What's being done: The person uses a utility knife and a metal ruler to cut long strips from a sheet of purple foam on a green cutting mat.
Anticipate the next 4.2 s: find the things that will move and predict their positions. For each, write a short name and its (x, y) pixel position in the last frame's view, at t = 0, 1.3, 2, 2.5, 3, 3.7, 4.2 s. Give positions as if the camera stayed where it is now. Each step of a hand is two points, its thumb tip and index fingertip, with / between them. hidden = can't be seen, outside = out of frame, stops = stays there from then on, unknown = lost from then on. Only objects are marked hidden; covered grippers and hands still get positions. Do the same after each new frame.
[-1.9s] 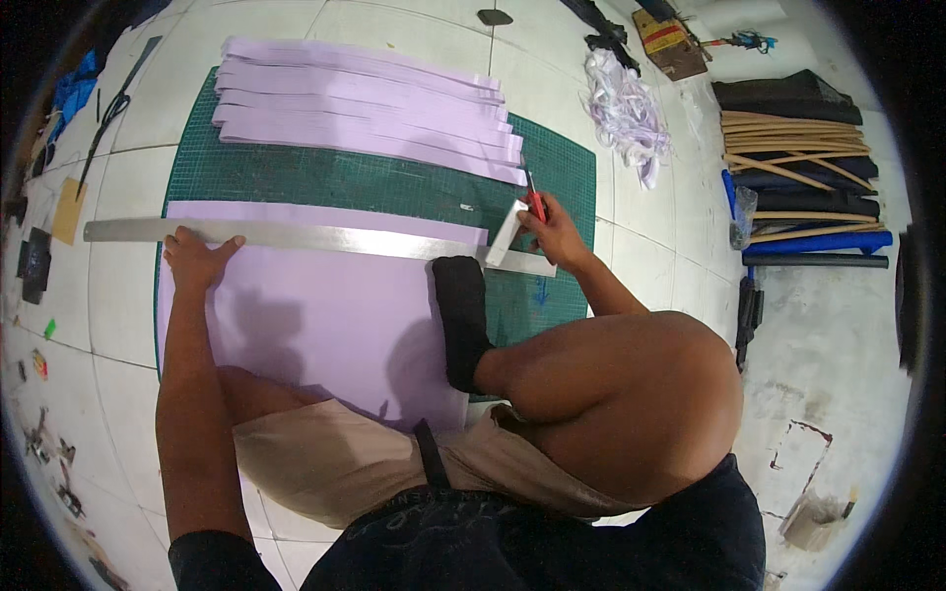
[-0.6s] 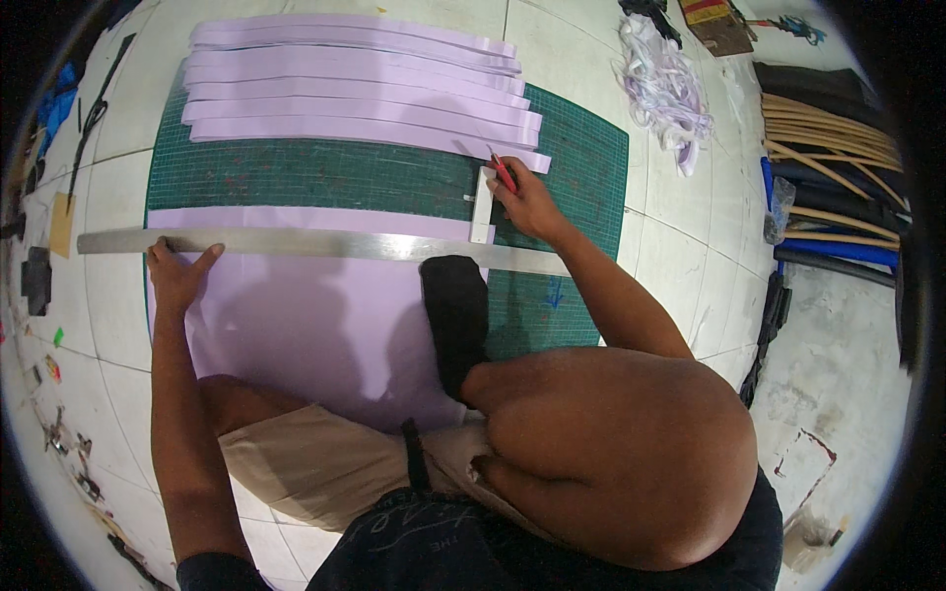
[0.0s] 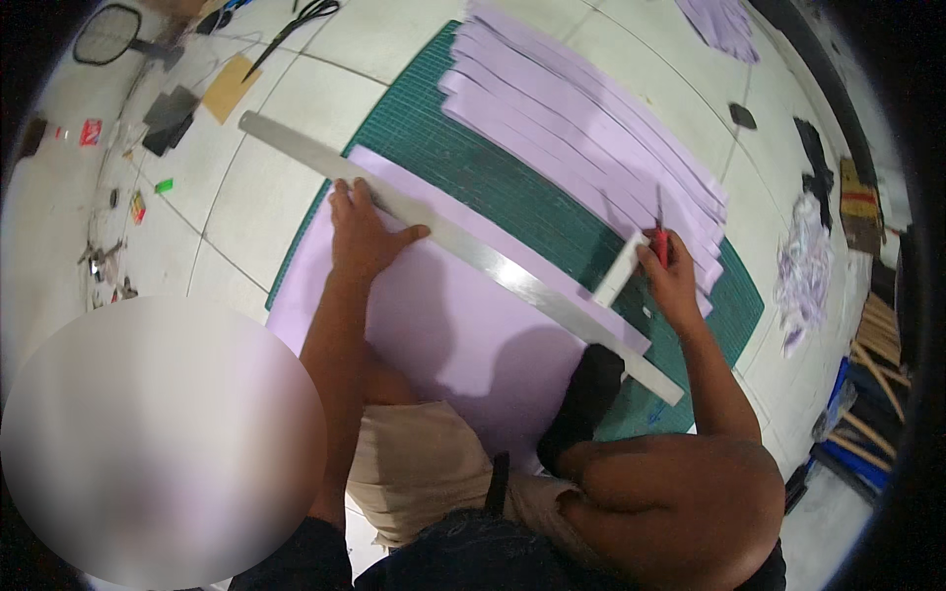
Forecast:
red utility knife: (661, 239) (439, 98) (431, 146) (425, 183) (367, 180) (419, 205) (622, 348)
long metal ruler: (470, 248) (394, 210) (280, 141) stops
short white measuring bar: (619, 270) (390, 135) (391, 121) (391, 110) stops
left hand: (421, 233)/(354, 182) (421, 239)/(359, 189) (361, 212)/(326, 171) (382, 216)/(328, 162) (377, 218)/(324, 158) (378, 215)/(353, 150) (361, 208)/(343, 147)
right hand: (639, 247)/(641, 235) (410, 107)/(426, 106) (313, 24)/(345, 9) (450, 212)/(453, 198) (393, 211)/(396, 193) (446, 230)/(444, 221) (641, 370)/(636, 357)

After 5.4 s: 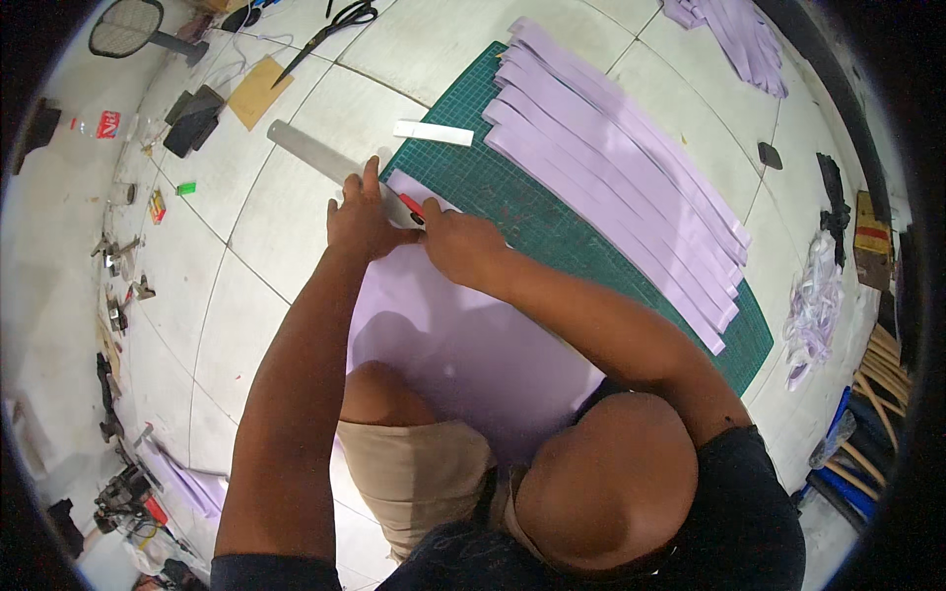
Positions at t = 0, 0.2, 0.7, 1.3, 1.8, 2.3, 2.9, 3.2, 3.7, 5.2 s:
red utility knife: (409, 204) (409, 205) (408, 202) (546, 298) (681, 407) (534, 265) (409, 202) (423, 212) (636, 374) (406, 195)
left hand: (420, 242)/(369, 160) (416, 242)/(380, 163) (415, 240)/(393, 171) (412, 232)/(387, 164) (400, 229)/(381, 161) (414, 237)/(366, 164) (417, 239)/(382, 164) (414, 241)/(391, 171) (397, 227)/(379, 160) (416, 241)/(390, 169)
right hand: (433, 235)/(438, 221) (433, 235)/(436, 220) (429, 231)/(433, 216) (578, 327)/(571, 309) (694, 426)/(693, 415) (554, 297)/(562, 283) (433, 232)/(439, 218) (454, 240)/(455, 227) (657, 400)/(654, 385) (431, 224)/(435, 212)

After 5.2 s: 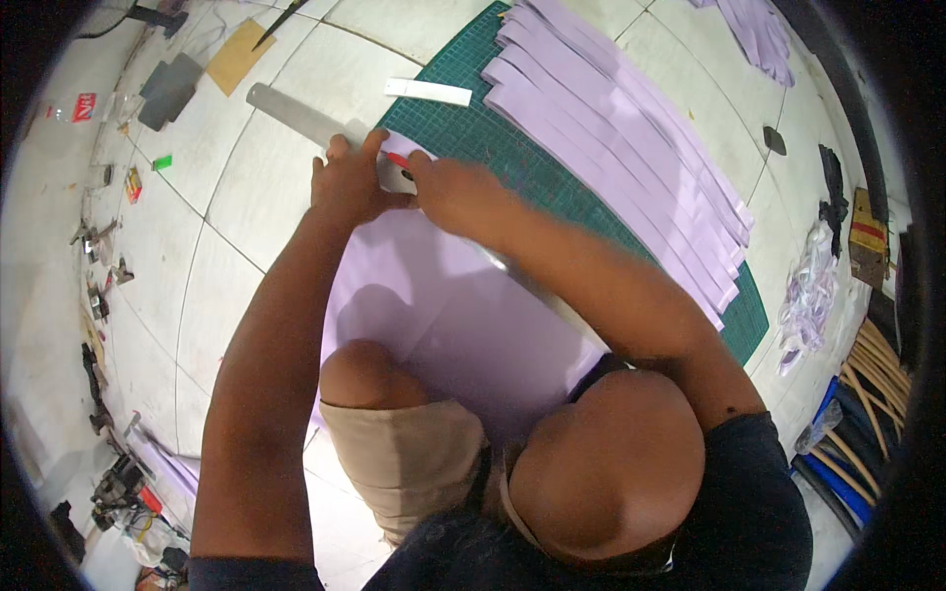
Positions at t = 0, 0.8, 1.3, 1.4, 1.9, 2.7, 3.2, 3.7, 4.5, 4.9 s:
red utility knife: (396, 160) (661, 380) (672, 311) (624, 299) (488, 231) (401, 167) (607, 331) (673, 313) (677, 333) (718, 352)
purple foam strip: hidden (526, 248) (526, 248) (516, 239) (483, 210) (405, 149) (510, 229) (565, 255) (617, 241) (622, 252)
left hand: (406, 208)/(379, 133) (391, 198)/(367, 127) (389, 155)/(354, 134) (385, 153)/(355, 137) (377, 147)/(358, 146) (385, 137)/(368, 136) (364, 120)/(355, 123) (362, 108)/(360, 110) (448, 89)/(444, 87) (447, 127)/(411, 109)
right hand: (423, 190)/(427, 178) (679, 402)/(676, 386) (668, 341)/(676, 329) (625, 330)/(634, 318) (509, 261)/(513, 247) (440, 199)/(438, 187) (629, 357)/(627, 342) (650, 350)/(666, 326) (669, 353)/(686, 347) (697, 357)/(715, 351)

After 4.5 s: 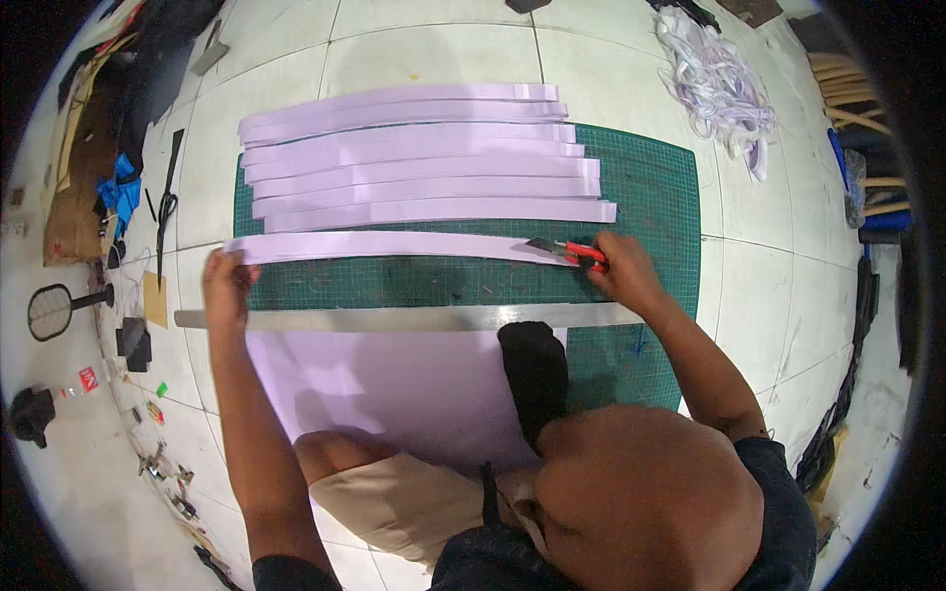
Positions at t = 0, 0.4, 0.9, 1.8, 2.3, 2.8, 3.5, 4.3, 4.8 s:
red utility knife: (578, 250) (637, 230) (561, 36) (584, 8) (572, 93) (593, 294) (598, 313) (602, 310) (591, 313)
long metal ruler: (399, 318) (399, 318) (410, 352) (407, 370) (401, 343) (382, 299) (387, 314) (390, 315) (381, 328)
purple foam strip: (406, 242) (432, 241) stops
left hand: (234, 253)/(234, 252) (269, 263)/(249, 267) (291, 306)/(265, 312) (292, 312)/(263, 317) (284, 312)/(260, 313) (301, 347)/(263, 327) (307, 346)/(265, 337) (312, 335)/(262, 326) (309, 343)/(254, 333)
right hand: (589, 272)/(598, 254) (616, 254)/(637, 230) (562, 40)/(566, 53) (573, 19)/(584, 15) (554, 113)/(566, 100) (589, 325)/(595, 290) (593, 342)/(599, 314) (585, 338)/(608, 314) (583, 335)/(602, 308)

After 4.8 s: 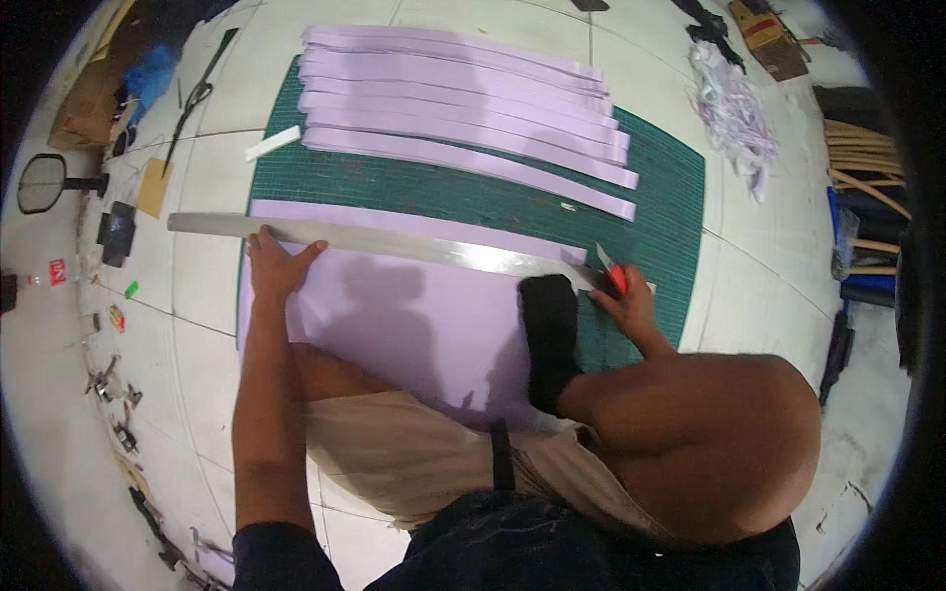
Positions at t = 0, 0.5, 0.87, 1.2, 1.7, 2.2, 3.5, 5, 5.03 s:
red utility knife: (615, 275) (649, 288) (659, 260) (598, 191) (623, 191) (609, 193) (625, 181) (301, 124) (301, 124)
long metal ruler: (406, 245) (415, 250) (454, 246) (450, 238) (483, 245) (483, 248) (394, 242) (347, 228) (347, 229)
short white measuring bar: (273, 142) (294, 133) (280, 135) (562, 212) (608, 234) (598, 230) (591, 224) (290, 176) (289, 177)
left hand: (328, 242)/(270, 222) (297, 160)/(278, 138) (282, 148)/(269, 146) (543, 232)/(528, 216) (490, 269)/(475, 238) (487, 271)/(472, 239) (327, 241)/(276, 225) (344, 240)/(285, 223) (344, 240)/(285, 223)
right hand: (604, 294)/(625, 273) (625, 291)/(639, 278) (634, 262)/(645, 253) (569, 222)/(570, 202) (605, 213)/(612, 194) (593, 213)/(599, 193) (605, 203)/(610, 181) (295, 156)/(303, 141) (295, 156)/(303, 141)

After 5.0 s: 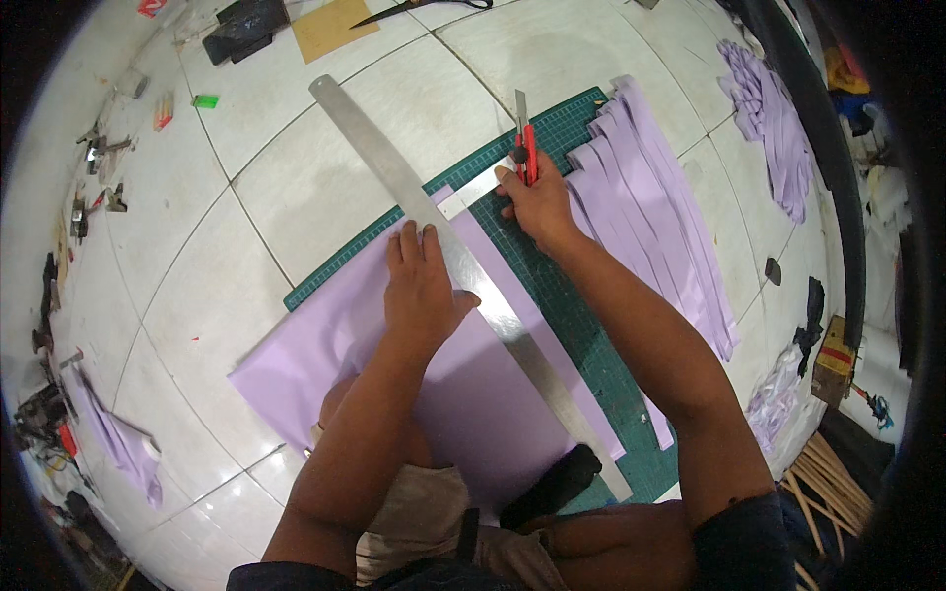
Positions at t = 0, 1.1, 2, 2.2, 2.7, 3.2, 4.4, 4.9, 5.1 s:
red utility knife: (529, 148) (448, 226) (530, 330) (573, 398) (625, 483) (568, 334) (531, 336) (615, 474) (625, 485)
long metal ruler: (480, 290) (458, 301) stops
short white measuring bar: (476, 188) (515, 153) stops
left hand: (471, 299)/(430, 228) (428, 257)/(401, 182) (430, 247)/(439, 178) (424, 240)/(433, 175) (410, 233)/(425, 172) (433, 249)/(429, 158) (420, 240)/(425, 169) (402, 225)/(416, 158) (409, 223)/(422, 157)
right hand: (496, 172)/(511, 160) (465, 264)/(468, 250) (543, 360)/(544, 347) (587, 423)/(587, 409) (632, 504)/(634, 494) (574, 368)/(584, 353) (547, 368)/(544, 345) (626, 494)/(626, 483) (635, 500)/(638, 490)

